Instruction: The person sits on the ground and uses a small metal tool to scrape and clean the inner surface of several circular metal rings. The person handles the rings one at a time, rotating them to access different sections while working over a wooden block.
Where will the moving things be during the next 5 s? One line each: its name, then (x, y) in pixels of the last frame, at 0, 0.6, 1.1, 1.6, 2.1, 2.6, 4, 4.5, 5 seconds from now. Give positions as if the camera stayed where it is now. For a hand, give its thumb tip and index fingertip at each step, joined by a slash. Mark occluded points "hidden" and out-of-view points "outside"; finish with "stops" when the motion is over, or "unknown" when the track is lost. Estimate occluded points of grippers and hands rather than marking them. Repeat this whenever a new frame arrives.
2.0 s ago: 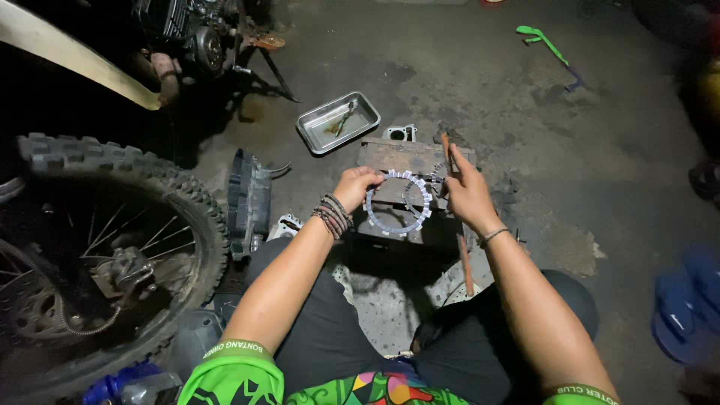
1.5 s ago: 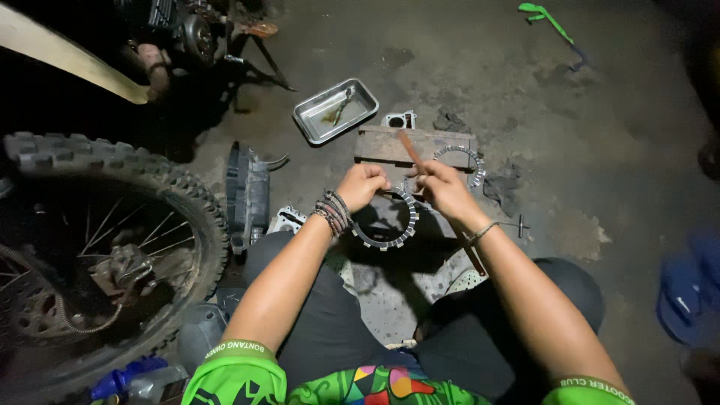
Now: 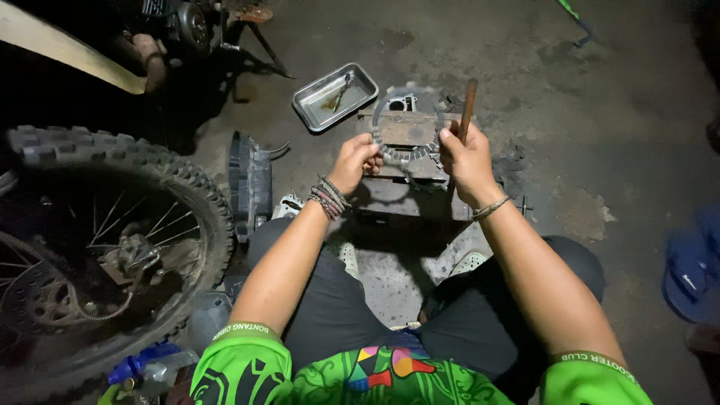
toothed clutch plate ring: (407, 124) (379, 119) (361, 121) (356, 119) (363, 123) (377, 130) (375, 122) stops
rusty orange hacksaw blade: (458, 152) (432, 154) (439, 168) (434, 168) (438, 173) (442, 167) stops
left hand: (378, 144)/(380, 150) (400, 148)/(402, 154) (381, 147)/(383, 154) (379, 144)/(383, 152) (385, 147)/(389, 154) (396, 156)/(398, 164) (386, 154)/(384, 156) stops
right hand: (442, 131)/(445, 135) (417, 134)/(419, 134) (417, 150)/(409, 170) (413, 154)/(416, 177) (411, 154)/(417, 175) (424, 142)/(414, 137) (420, 153)/(421, 164) stops

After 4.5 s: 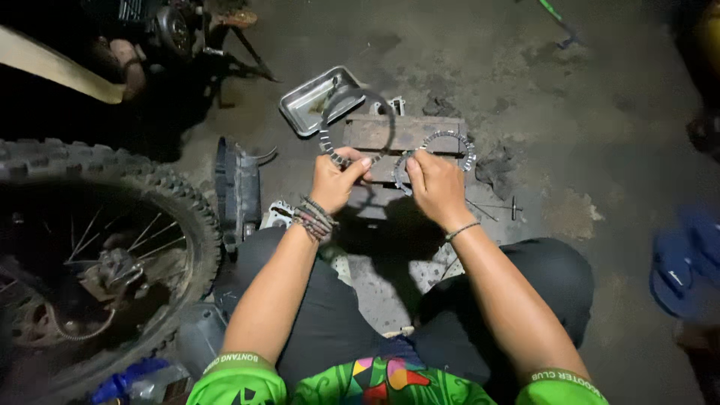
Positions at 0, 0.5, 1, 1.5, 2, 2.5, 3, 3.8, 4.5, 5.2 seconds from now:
toothed clutch plate ring: (358, 129) (363, 130) (354, 127) (367, 135) (361, 129) (329, 115) (345, 122) (367, 132) (332, 114) (361, 127)
left hand: (370, 159)/(368, 162) (373, 163)/(373, 165) (366, 159)/(367, 162) (379, 165)/(378, 168) (372, 160)/(372, 163) (347, 147)/(347, 149) (361, 154)/(362, 155) (378, 165)/(376, 169) (351, 148)/(353, 151) (375, 159)/(374, 162)

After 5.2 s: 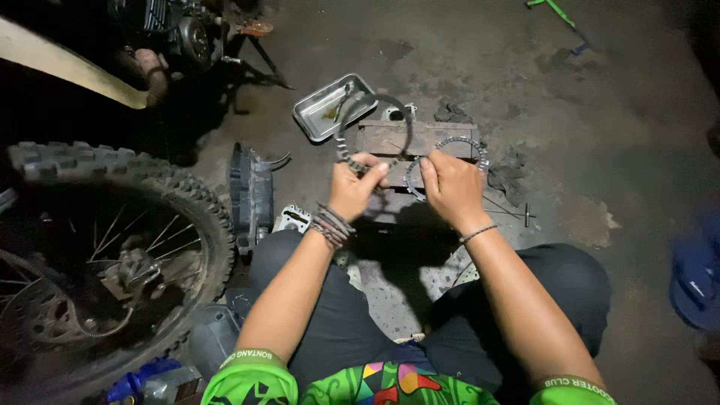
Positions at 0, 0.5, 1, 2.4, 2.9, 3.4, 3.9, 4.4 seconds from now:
toothed clutch plate ring: (375, 133) (365, 130) (342, 121) (339, 122) (360, 128) (380, 136) (338, 119) (355, 126)
rusty orange hacksaw blade: (453, 185) (456, 180) (459, 179) (462, 178) (454, 179) (454, 180) (467, 179) (461, 181)
left hand: (388, 164)/(387, 167) (377, 162)/(377, 166) (361, 151)/(362, 155) (361, 150)/(362, 155) (375, 158)/(376, 162) (393, 168)/(392, 173) (357, 148)/(360, 152) (372, 156)/(372, 160)
right hand: (425, 164)/(433, 177) (427, 164)/(435, 177) (432, 162)/(441, 175) (432, 163)/(447, 173) (425, 163)/(435, 172) (417, 165)/(433, 172) (434, 157)/(449, 170) (430, 160)/(439, 175)

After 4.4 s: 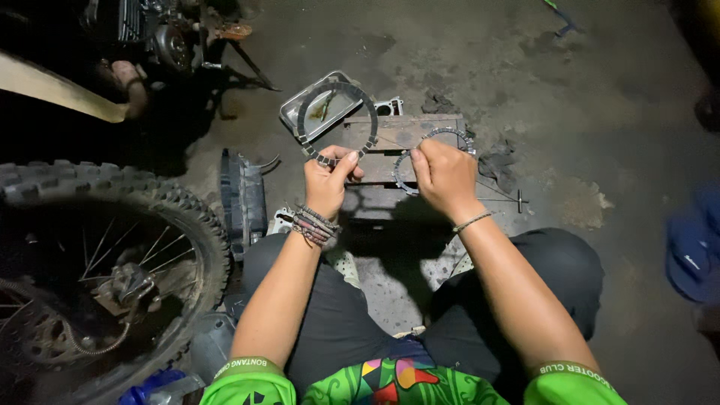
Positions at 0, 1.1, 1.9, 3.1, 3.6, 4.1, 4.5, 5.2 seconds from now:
toothed clutch plate ring: (338, 124) (336, 123) (348, 127) (329, 120) (354, 131) (344, 127) (360, 135) (356, 131)
left hand: (357, 153)/(358, 157) (353, 153)/(355, 158) (365, 158)/(367, 161) (348, 148)/(349, 155) (371, 160)/(371, 165) (363, 156)/(364, 161) (375, 164)/(374, 168) (373, 162)/(373, 166)

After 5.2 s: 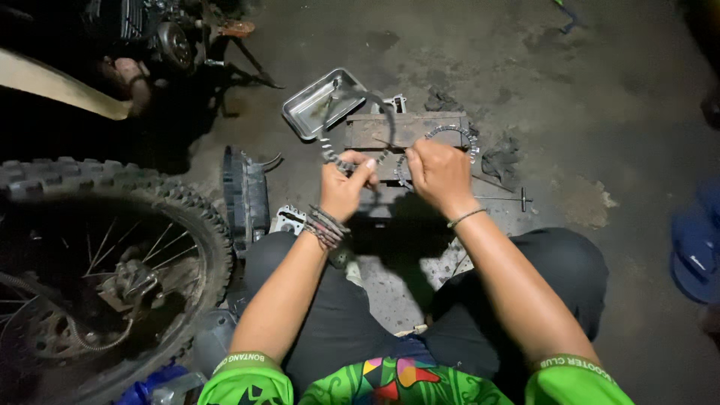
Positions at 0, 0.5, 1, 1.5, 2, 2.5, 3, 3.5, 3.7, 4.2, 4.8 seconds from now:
toothed clutch plate ring: (358, 129) (319, 117) (332, 121) (345, 126) (332, 119) (333, 121) (346, 126) (345, 125) (354, 129) (336, 122) (353, 128)
rusty orange hacksaw blade: (441, 166) (452, 171) (444, 168) (446, 169) (448, 166) (444, 169) (445, 167) (446, 166) (441, 163) (458, 165) (446, 167)
left hand: (374, 161)/(375, 165) (340, 144)/(343, 149) (351, 150)/(354, 154) (363, 154)/(364, 160) (352, 150)/(354, 157) (352, 149)/(355, 154) (365, 154)/(366, 160) (363, 153)/(365, 157) (371, 158)/(372, 162) (355, 150)/(358, 155) (371, 158)/(372, 163)
right hand: (411, 153)/(421, 166) (420, 143)/(430, 163) (411, 153)/(423, 166) (410, 153)/(423, 167) (416, 151)/(428, 164) (412, 151)/(424, 163) (411, 150)/(424, 159) (414, 151)/(426, 161) (411, 152)/(421, 164) (430, 147)/(438, 162) (413, 151)/(424, 169)

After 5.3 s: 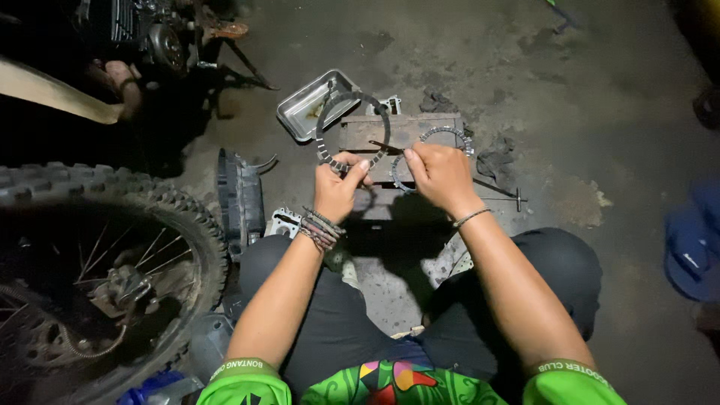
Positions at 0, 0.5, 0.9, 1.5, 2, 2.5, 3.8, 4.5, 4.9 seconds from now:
toothed clutch plate ring: (353, 132) (314, 118) (333, 123) (348, 130) (326, 121) (341, 126) (337, 126) (351, 130) (323, 120)
left hand: (368, 161)/(368, 165) (335, 146)/(337, 152) (352, 153)/(354, 158) (366, 160)/(365, 165) (347, 151)/(348, 157) (361, 155)/(361, 161) (355, 154)/(356, 160) (367, 159)/(369, 166) (345, 150)/(347, 156)

